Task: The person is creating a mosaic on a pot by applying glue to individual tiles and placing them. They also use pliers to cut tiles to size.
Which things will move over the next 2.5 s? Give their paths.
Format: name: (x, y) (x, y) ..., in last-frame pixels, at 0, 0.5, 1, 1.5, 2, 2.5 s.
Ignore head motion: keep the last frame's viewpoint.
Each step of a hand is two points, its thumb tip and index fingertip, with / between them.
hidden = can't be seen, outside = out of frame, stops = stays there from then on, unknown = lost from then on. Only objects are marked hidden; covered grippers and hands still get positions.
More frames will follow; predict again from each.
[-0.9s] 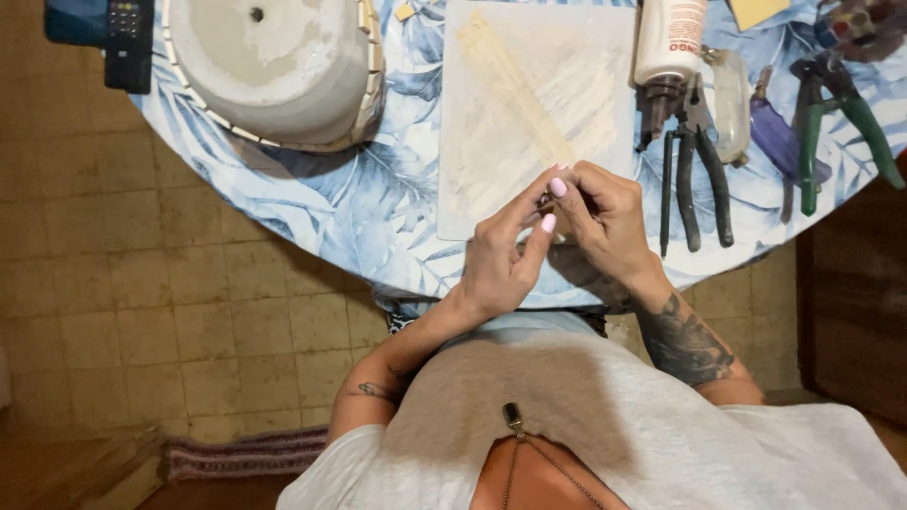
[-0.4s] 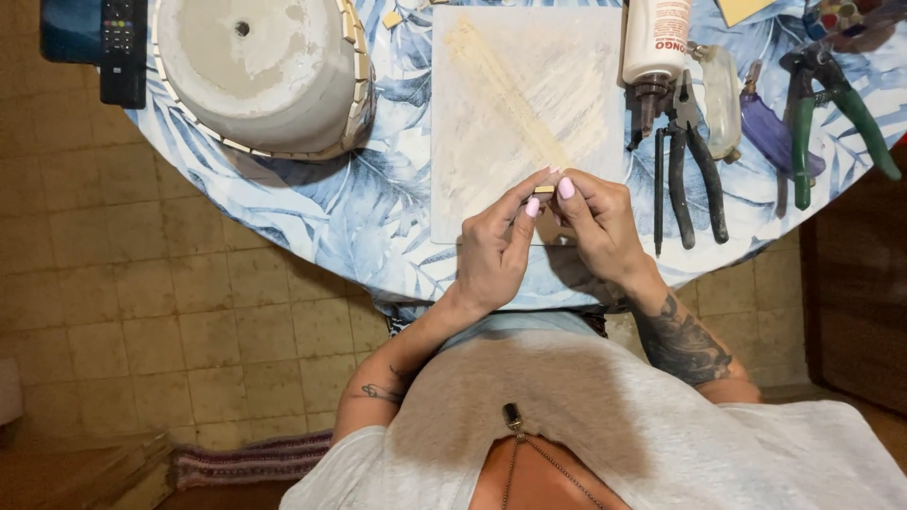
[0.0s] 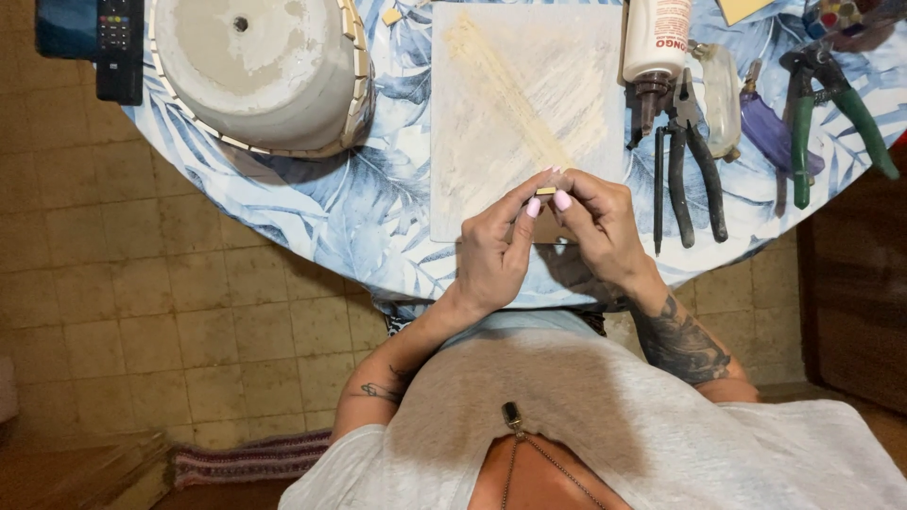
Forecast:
small yellow mosaic tile: (546, 191) (551, 210) (548, 204) (548, 199) (551, 197) (541, 204)
left hand: (529, 201)/(545, 164) (539, 222)/(552, 186) (534, 213)/(545, 186) (540, 209)/(546, 191) (536, 210)/(541, 192) (529, 201)/(543, 184)

